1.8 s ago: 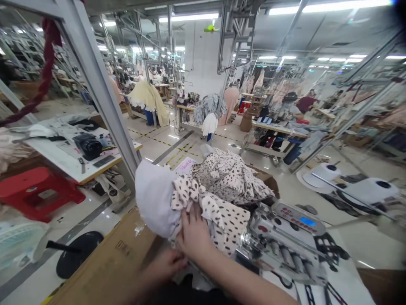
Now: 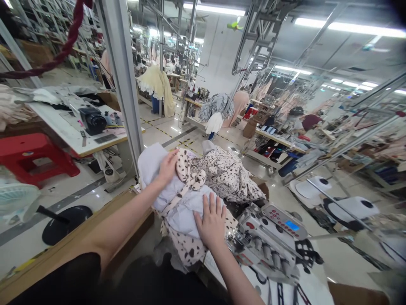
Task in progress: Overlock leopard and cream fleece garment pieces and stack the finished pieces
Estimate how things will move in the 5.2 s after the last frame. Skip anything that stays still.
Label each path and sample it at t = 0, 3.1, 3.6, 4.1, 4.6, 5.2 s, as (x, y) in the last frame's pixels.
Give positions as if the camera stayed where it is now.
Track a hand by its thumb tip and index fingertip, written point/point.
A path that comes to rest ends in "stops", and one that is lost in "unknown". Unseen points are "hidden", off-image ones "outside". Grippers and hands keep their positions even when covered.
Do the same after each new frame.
tied leopard fleece bundle with white lining pieces: (181, 197) outside outside outside outside outside
right hand: (196, 212)/(205, 196) outside unknown

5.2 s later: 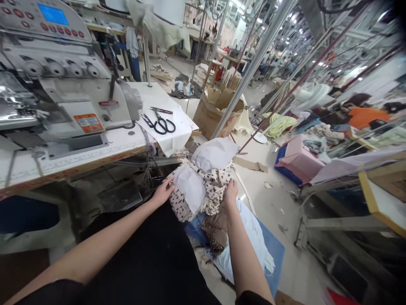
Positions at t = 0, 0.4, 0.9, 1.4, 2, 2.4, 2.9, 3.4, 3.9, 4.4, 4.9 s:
left hand: (174, 187)/(175, 180) (169, 182)/(168, 183) (193, 193)/(191, 177) (176, 194)/(172, 183) (155, 215)/(152, 204) (137, 227)/(137, 224) (135, 227)/(135, 225) (136, 227)/(136, 226) (162, 193)/(164, 192) (168, 185)/(167, 185) (168, 183)/(167, 184)
right hand: (230, 178)/(229, 176) (207, 180)/(209, 175) (208, 193)/(209, 193) (206, 191)/(207, 190) stops

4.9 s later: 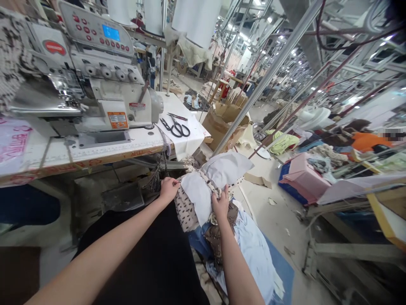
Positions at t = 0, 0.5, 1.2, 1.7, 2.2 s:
left hand: (178, 184)/(178, 185) (179, 183)/(178, 184) (178, 183)/(178, 184) (191, 182)/(187, 172) (204, 201)/(202, 183)
right hand: (215, 194)/(216, 196) (215, 194)/(216, 196) (215, 194)/(216, 195) (215, 194)/(216, 193) (234, 196)/(230, 194)

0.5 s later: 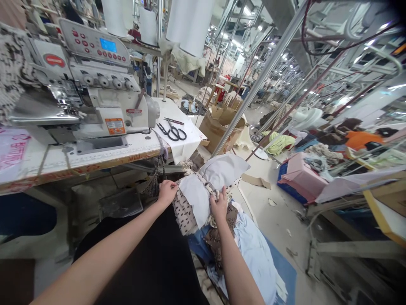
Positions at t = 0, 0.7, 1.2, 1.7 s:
left hand: (176, 186)/(176, 187) (176, 187)/(176, 188) (188, 184)/(185, 175) (202, 203)/(200, 185)
right hand: (213, 196)/(214, 198) (213, 196)/(214, 197) (213, 196)/(214, 195) (231, 197)/(228, 195)

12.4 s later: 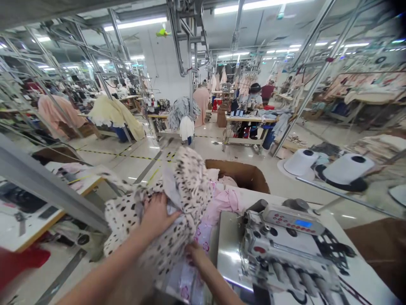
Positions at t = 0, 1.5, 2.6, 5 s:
tied leopard fleece bundle with white lining pieces: (162, 212) (161, 229) (161, 222) (136, 205)
left hand: (179, 209)/(167, 194) (176, 217)/(170, 194) (176, 233)/(179, 217) unknown
right hand: (187, 236)/(182, 247) (181, 228)/(176, 222) (184, 197)/(181, 195) (179, 216)/(179, 213)

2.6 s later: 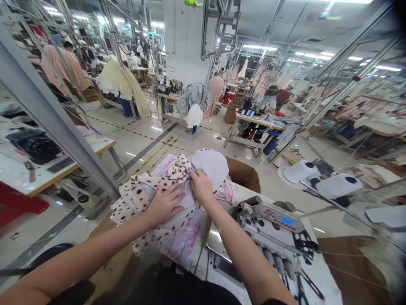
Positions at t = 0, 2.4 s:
tied leopard fleece bundle with white lining pieces: (170, 195) (144, 177)
right hand: (192, 178)/(189, 177) (179, 195)/(179, 192)

